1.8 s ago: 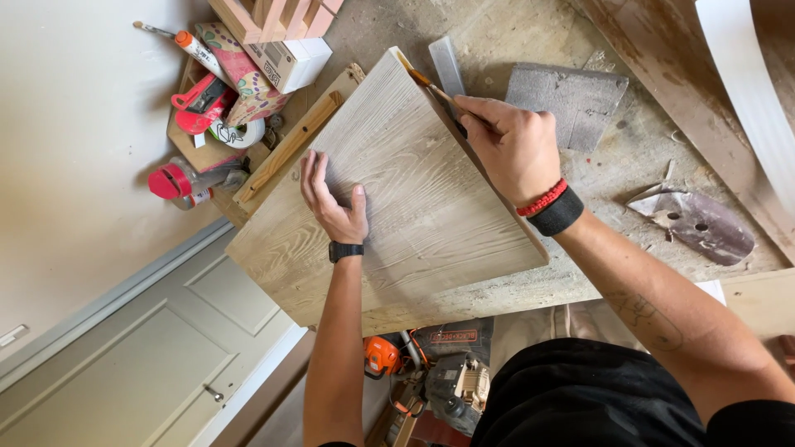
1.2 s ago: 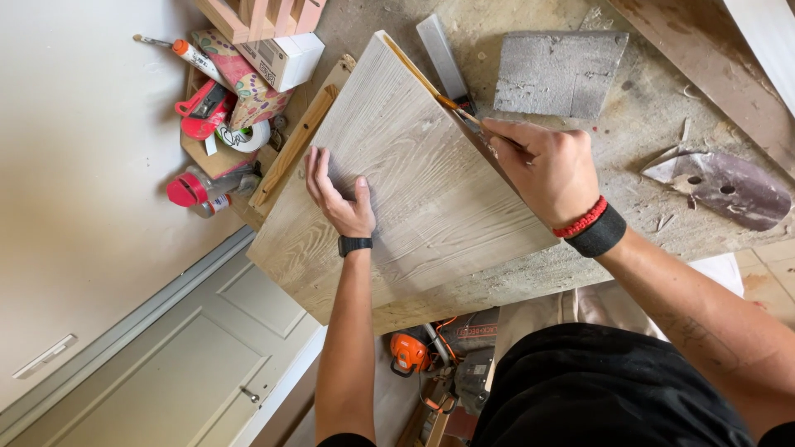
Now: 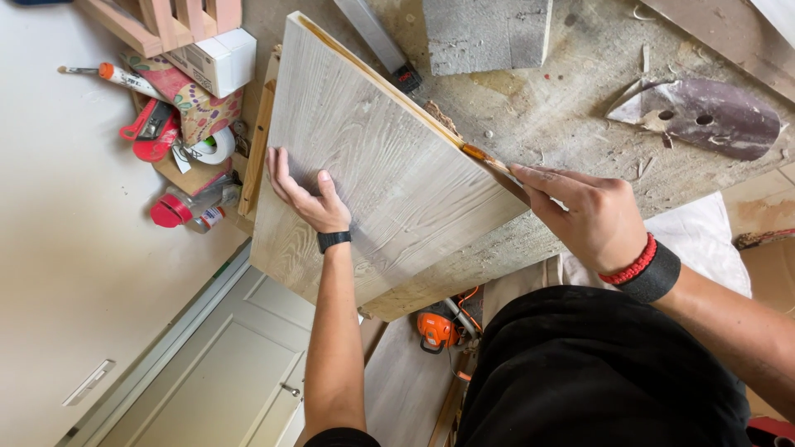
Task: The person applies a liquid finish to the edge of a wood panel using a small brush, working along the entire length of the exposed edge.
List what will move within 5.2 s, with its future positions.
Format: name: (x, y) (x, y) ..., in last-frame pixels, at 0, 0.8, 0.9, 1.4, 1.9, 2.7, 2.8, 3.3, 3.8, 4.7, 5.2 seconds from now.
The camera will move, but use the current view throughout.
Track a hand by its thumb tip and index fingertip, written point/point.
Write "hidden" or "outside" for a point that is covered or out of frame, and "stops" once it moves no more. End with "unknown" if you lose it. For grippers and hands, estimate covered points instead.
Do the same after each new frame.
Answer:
small wooden-handled brush: (499, 168) (529, 189) (515, 181) (476, 151) (415, 107) (550, 204) (553, 201) (572, 207) (570, 208) (548, 220) (587, 218)
right hand: (532, 185)/(515, 178) (562, 211)/(549, 196) (551, 203)/(538, 189) (514, 163)/(498, 158) (451, 122)/(435, 110) (591, 229)/(574, 212) (592, 221)/(578, 210) (598, 230)/(596, 216) (593, 233)/(598, 218) (576, 254)/(571, 230) (621, 239)/(612, 219)

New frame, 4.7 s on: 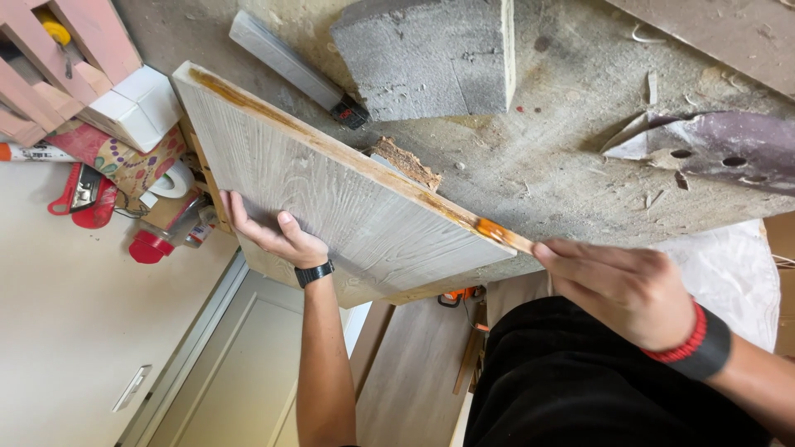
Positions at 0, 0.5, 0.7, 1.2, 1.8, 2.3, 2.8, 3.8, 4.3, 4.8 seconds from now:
small wooden-handled brush: (518, 242) (557, 243) (554, 234) (516, 229) (467, 207) (479, 199) (476, 194) (465, 208) (439, 210) (381, 181)
left hand: (279, 217)/(233, 193) (277, 219)/(233, 195) (278, 220)/(234, 196) (279, 221)/(236, 197) (230, 199)/(180, 175) (229, 177)/(207, 150) (238, 181)/(218, 156) (239, 181)/(224, 155) (233, 178)/(217, 150) (230, 180)/(215, 153)
right hand: (549, 278)/(541, 255) (593, 267)/(583, 246) (589, 252)/(577, 234) (550, 248)/(537, 225) (503, 224)/(489, 203) (515, 214)/(507, 196) (512, 206)/(499, 190) (502, 241)/(490, 215) (459, 260)/(457, 226) (406, 223)/(398, 202)

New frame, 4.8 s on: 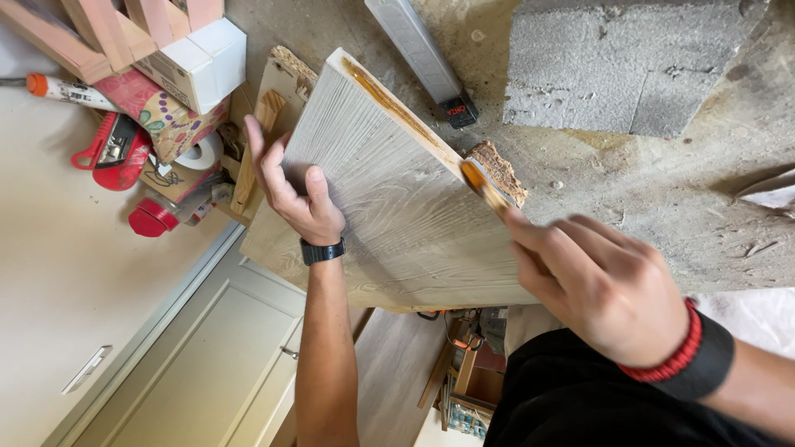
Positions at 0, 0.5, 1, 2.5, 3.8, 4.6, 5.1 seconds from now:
small wooden-handled brush: (494, 199) (434, 151) (423, 144) (395, 103) (423, 138) (392, 97) (398, 108)
right hand: (514, 244)/(512, 222) (460, 190)/(456, 178) (450, 181)/(445, 172) (430, 132)/(425, 127) (459, 177)/(444, 167) (421, 122)/(420, 141) (428, 141)/(425, 156)

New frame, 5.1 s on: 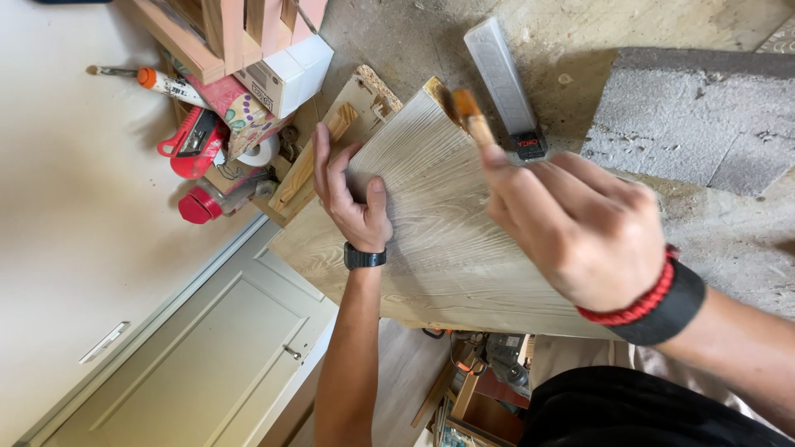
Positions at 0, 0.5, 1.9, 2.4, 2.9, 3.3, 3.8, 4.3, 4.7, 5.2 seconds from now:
small wooden-handled brush: (479, 128) (488, 141) (531, 163) (513, 143) (560, 197) (576, 231) (609, 244) (567, 213) (585, 225) (556, 184)
left hand: (375, 182)/(360, 149) (372, 179)/(358, 148) (372, 181)/(358, 146) (373, 179)/(359, 146) (373, 178)/(356, 141) (375, 174)/(357, 143) (375, 175)/(358, 142) (383, 170)/(366, 138) stops
right hand: (505, 163)/(500, 176) (511, 172)/(507, 181) (544, 195)/(551, 204) (531, 174)/(530, 181) (576, 239)/(573, 239) (575, 278)/(595, 272) (639, 263)/(629, 277) (584, 251)/(584, 234) (595, 244)/(599, 252) (564, 211)/(570, 213)

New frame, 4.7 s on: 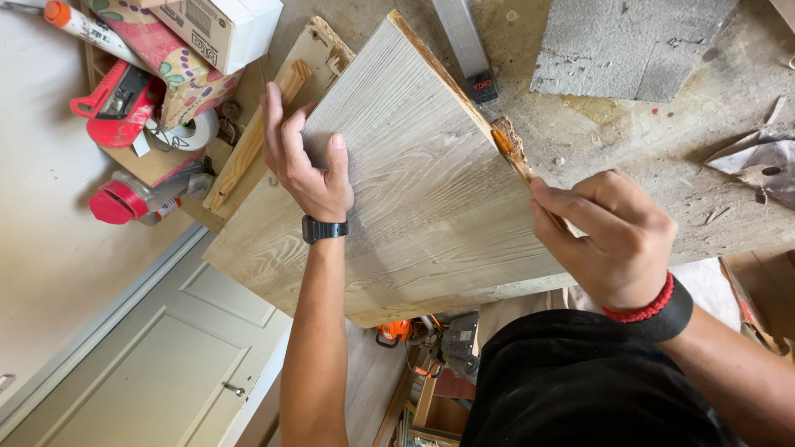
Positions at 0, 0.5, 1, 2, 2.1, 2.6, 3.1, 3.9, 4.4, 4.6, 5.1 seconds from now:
small wooden-handled brush: (524, 171) (496, 139) (468, 52) (451, 77) (442, 71) (542, 189) (564, 222) outside hidden outside hidden
left hand: (335, 136)/(314, 110) (335, 136)/(312, 112) (334, 133)/(312, 109) (339, 136)/(317, 111) (339, 135)/(317, 111) (338, 145)/(316, 120) (313, 125)/(292, 96) (304, 116)/(284, 100) (301, 126)/(278, 107) (302, 129)/(278, 111) (305, 120)/(279, 101)
right hand: (534, 189)/(538, 192) (505, 163)/(511, 162) (487, 58)/(484, 51) (476, 106)/(475, 98) (461, 98)/(465, 92) (564, 211)/(564, 204) (579, 243)/(575, 241) outside unknown

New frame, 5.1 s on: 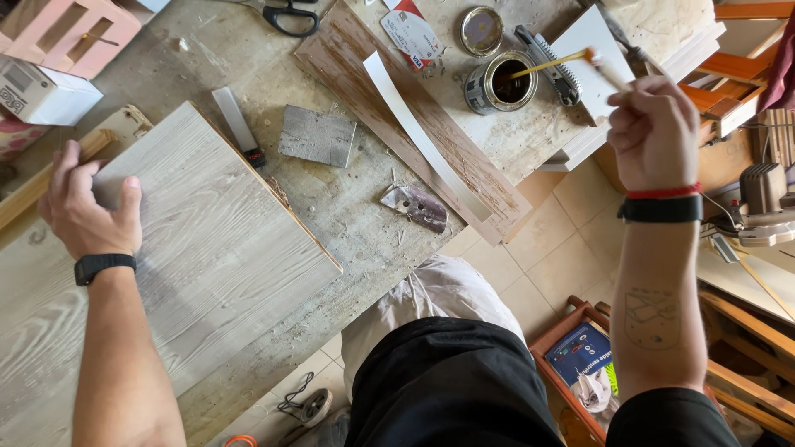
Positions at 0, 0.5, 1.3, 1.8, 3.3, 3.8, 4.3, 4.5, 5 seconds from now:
small wooden-handled brush: (614, 77) (547, 75) (548, 77) (549, 79) hidden (573, 66) (501, 131) (474, 155) (411, 211)
left hand: (133, 177)/(103, 167) (134, 166)/(106, 157) (133, 166)/(103, 152) (135, 165)/(106, 153) (132, 166)/(102, 154) (134, 167)/(105, 156) (130, 169)/(103, 158) (131, 166)/(103, 155) (117, 178)/(95, 166)
right hand: (634, 98)/(636, 102) (557, 92)/(557, 82) outside (557, 104)/(562, 93) (621, 98)/(636, 90) (586, 95)/(592, 102) (656, 97)/(669, 81) unknown

